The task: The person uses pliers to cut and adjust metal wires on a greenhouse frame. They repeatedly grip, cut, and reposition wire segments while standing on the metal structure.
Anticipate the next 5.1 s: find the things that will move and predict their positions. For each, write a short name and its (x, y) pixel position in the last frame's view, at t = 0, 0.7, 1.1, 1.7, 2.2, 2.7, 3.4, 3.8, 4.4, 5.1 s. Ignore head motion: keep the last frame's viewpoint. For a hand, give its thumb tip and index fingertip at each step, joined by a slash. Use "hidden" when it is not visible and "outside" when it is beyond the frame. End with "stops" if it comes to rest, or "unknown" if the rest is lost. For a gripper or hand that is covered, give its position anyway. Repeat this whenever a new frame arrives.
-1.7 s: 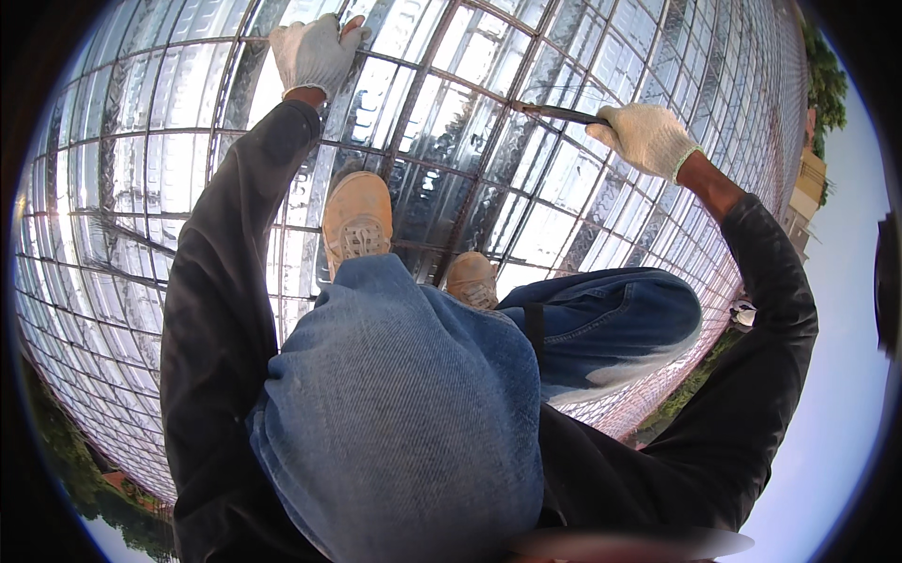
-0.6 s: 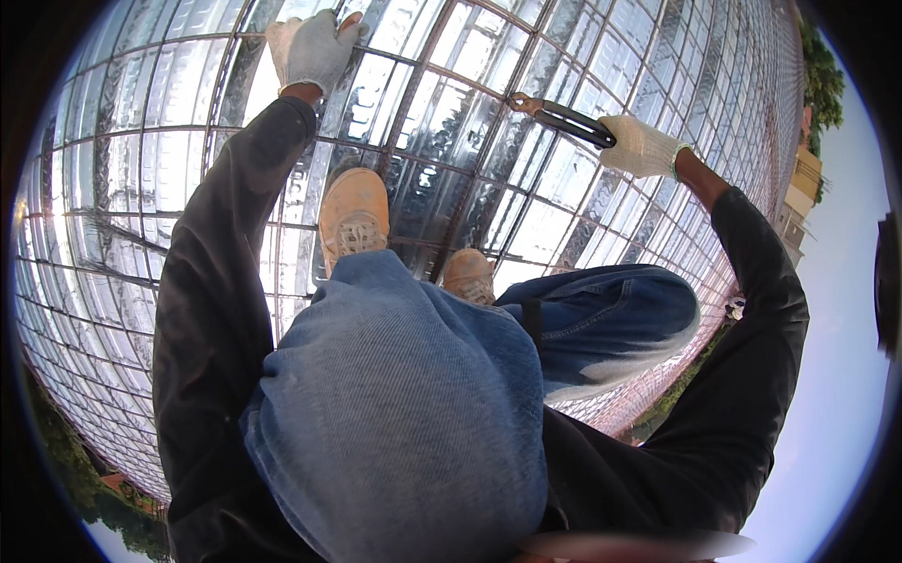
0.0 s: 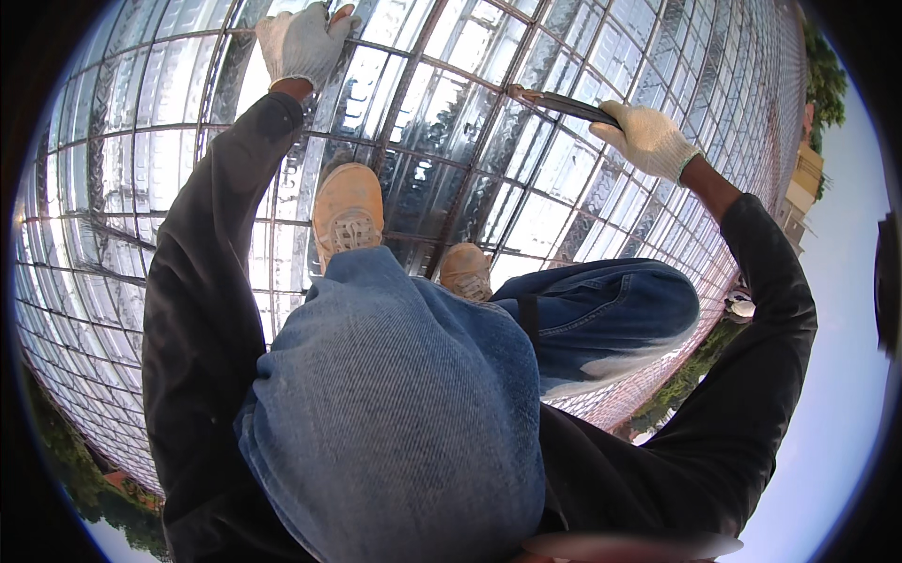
black-handled pliers: (567, 106) (563, 111) (568, 102) (573, 99) (549, 83) (549, 83) (552, 81) (525, 82) (530, 78) (559, 81)
left hand: (340, 22)/(329, 18) (333, 27)/(323, 17) (338, 25)/(334, 23) (356, 16)/(323, 23) (343, 15)/(308, 24) (346, 23)/(306, 28) (339, 26)/(298, 32) (340, 21)/(301, 27) (347, 19)/(311, 22) (346, 17)/(309, 21)
right hand: (594, 124)/(608, 116) (606, 145)/(615, 142) (587, 118)/(616, 107) (585, 112)/(588, 145) (569, 94)/(594, 107) (563, 41)/(567, 28) (555, 50)/(545, 49) (524, 48)/(526, 32) (536, 36)/(538, 19) (534, 86)/(554, 75)

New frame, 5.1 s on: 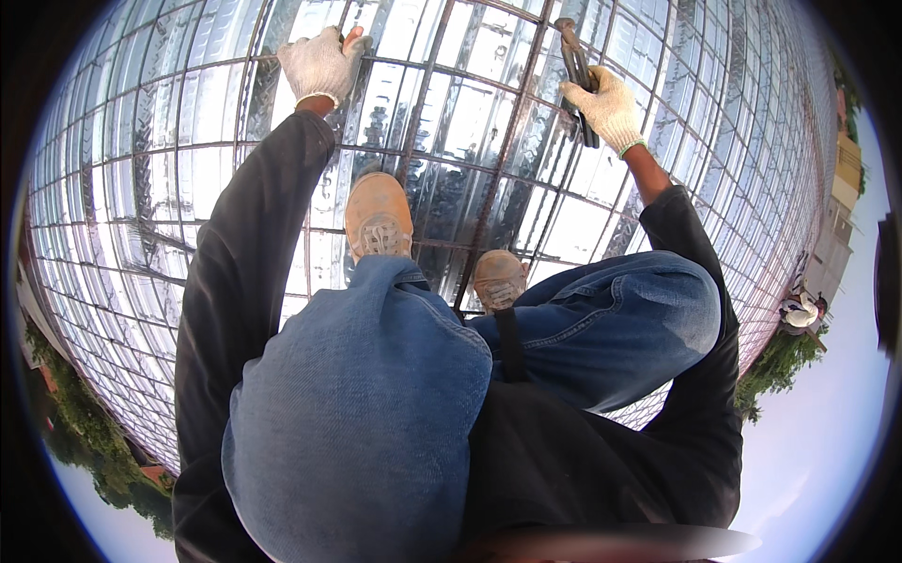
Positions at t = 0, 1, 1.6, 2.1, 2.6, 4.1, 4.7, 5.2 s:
black-handled pliers: (579, 77) (631, 58) (603, 67) (621, 79) stops
left hand: (368, 36)/(335, 43) (369, 34)/(339, 47) (367, 33)/(336, 45) (371, 36)/(345, 48) (374, 33)/(358, 47) (344, 52)/(313, 64) (349, 66)/(309, 79) (361, 52)/(326, 68)
right hand: (559, 87)/(579, 75) (618, 72)/(636, 71) (602, 60)/(609, 60) (649, 63)/(649, 57) (560, 62)/(548, 60) (506, 1)/(478, 1) (497, 54)/(480, 46) (493, 55)/(494, 58)

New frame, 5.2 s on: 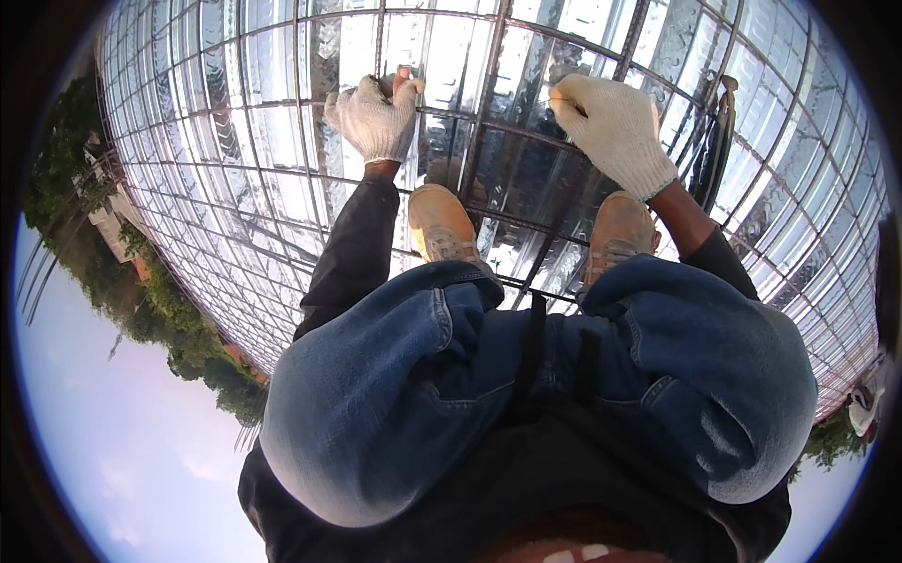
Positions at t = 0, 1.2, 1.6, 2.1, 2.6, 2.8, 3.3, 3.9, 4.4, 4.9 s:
left hand: (421, 79)/(388, 95) (430, 92)/(392, 80) (469, 143)/(454, 120) (474, 140)/(468, 116) (473, 140)/(468, 125) (472, 140)/(466, 127) (468, 144)/(458, 133) (475, 145)/(460, 133) (475, 151)/(458, 142) (469, 170)/(457, 155)
right hand: (561, 101)/(565, 98) (511, 100)/(512, 87) (515, 101)/(510, 90) (540, 112)/(541, 89) (512, 100)/(520, 92) (519, 101)/(526, 89) (508, 103)/(513, 94) (532, 98)/(539, 88) (539, 111)/(544, 105) (524, 101)/(524, 86)

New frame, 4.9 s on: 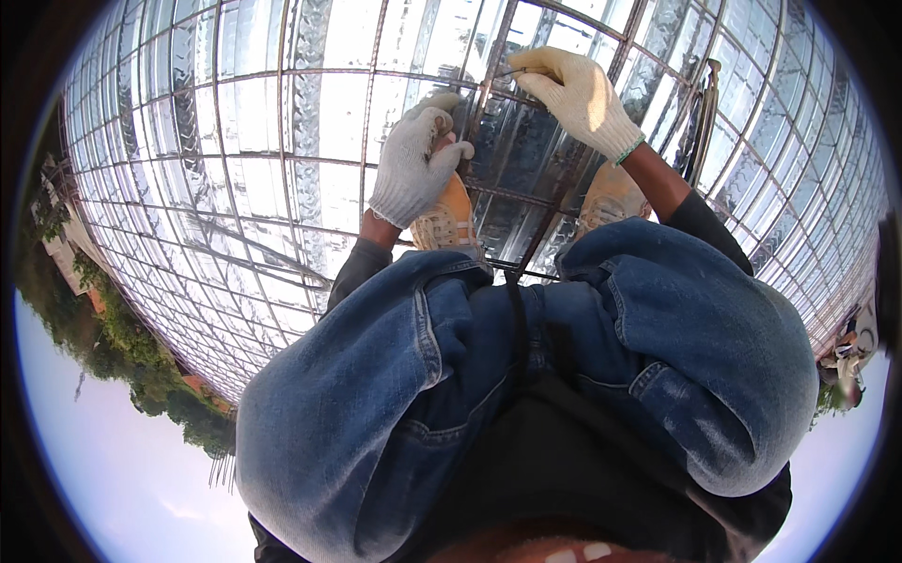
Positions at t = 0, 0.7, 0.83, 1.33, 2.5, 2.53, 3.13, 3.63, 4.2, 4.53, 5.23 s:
black-handled pliers: (703, 124) (703, 124) (703, 124) (703, 124) (703, 124) (703, 124) (703, 124) (703, 124) (703, 124) (703, 124) (719, 101)
thin tie wire piece: (495, 77) (482, 87) (486, 89) (496, 88) (498, 91) (497, 89) (494, 87) stops
left hand: (464, 144)/(451, 129) (470, 63)/(474, 63) (497, 54)/(497, 52) (498, 62)/(496, 56) (500, 111)/(491, 91) (500, 111)/(492, 90) (482, 101)/(485, 90) (469, 89)/(466, 84) (476, 97)/(473, 85) (476, 104)/(477, 88) (479, 96)/(479, 86)
right hand: (521, 74)/(517, 62) (504, 106)/(495, 99) (507, 109)/(498, 102) (504, 121)/(493, 114) (512, 87)/(503, 74) (510, 87)/(503, 75) (512, 97)/(507, 88) (499, 102)/(515, 96) (494, 83)/(504, 105) (605, 78)/(617, 60) (693, 122)/(698, 129)

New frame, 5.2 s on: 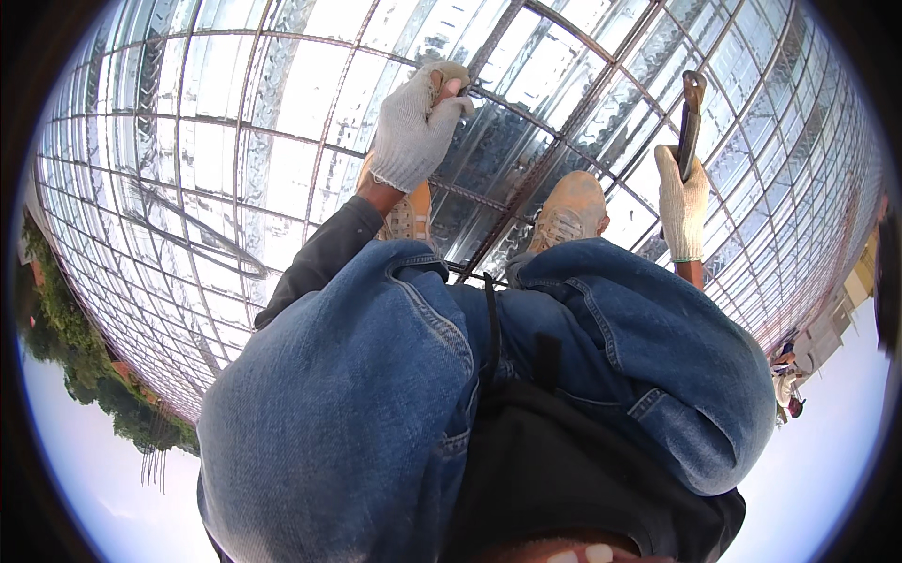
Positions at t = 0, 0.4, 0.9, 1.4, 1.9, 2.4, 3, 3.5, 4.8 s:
black-handled pliers: (689, 134) (551, 109) (545, 106) (536, 113) (533, 114) (530, 108) (548, 154) (561, 140) (566, 106)
left hand: (459, 91)/(460, 80) (461, 93)/(466, 86) (463, 90)/(471, 92) (464, 86)/(471, 84) (461, 92)/(468, 86) (462, 94)/(467, 87) (535, 175)/(570, 155) (579, 156)/(612, 134) (596, 127)/(593, 101)
right hand: (660, 148)/(661, 155) (590, 138)/(572, 94) (597, 130)/(572, 89) (586, 133)/(558, 88) (586, 130)/(548, 84) (582, 127)/(549, 83) (557, 196)/(571, 205) (594, 172)/(597, 209) (589, 138)/(613, 113)

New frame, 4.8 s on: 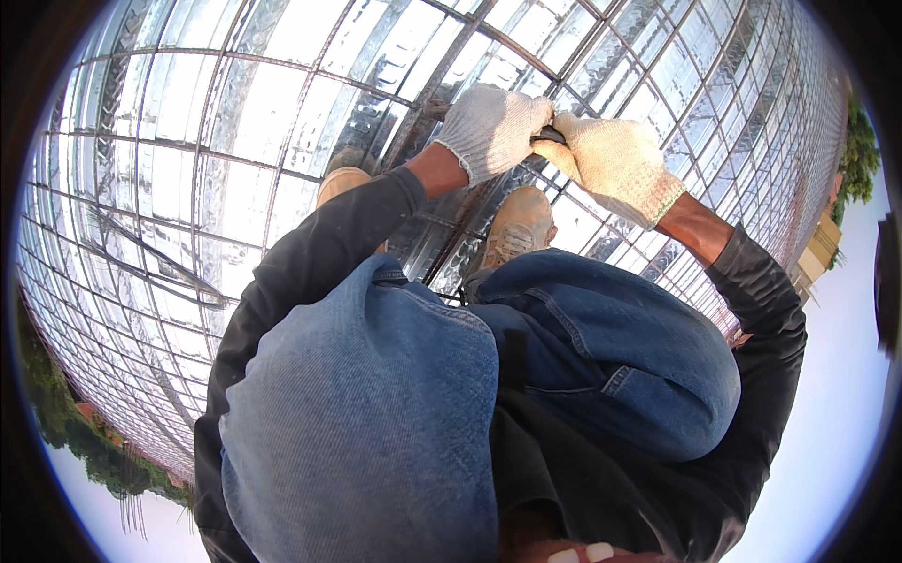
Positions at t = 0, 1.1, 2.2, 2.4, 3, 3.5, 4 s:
black-handled pliers: (514, 127) (512, 133) (518, 142) (520, 128) (521, 125) (518, 142) (503, 152)
left hand: (541, 143)/(538, 118) (556, 156)/(568, 122) (534, 147)/(548, 118) (547, 139)/(549, 104) (543, 149)/(548, 118) (533, 138)/(546, 112) (533, 155)/(546, 125)
right hand: (535, 154)/(557, 128) (553, 159)/(561, 151) (563, 172)/(561, 121) (566, 147)/(559, 90) (543, 149)/(559, 144) (550, 168)/(567, 134) (537, 168)/(549, 186)

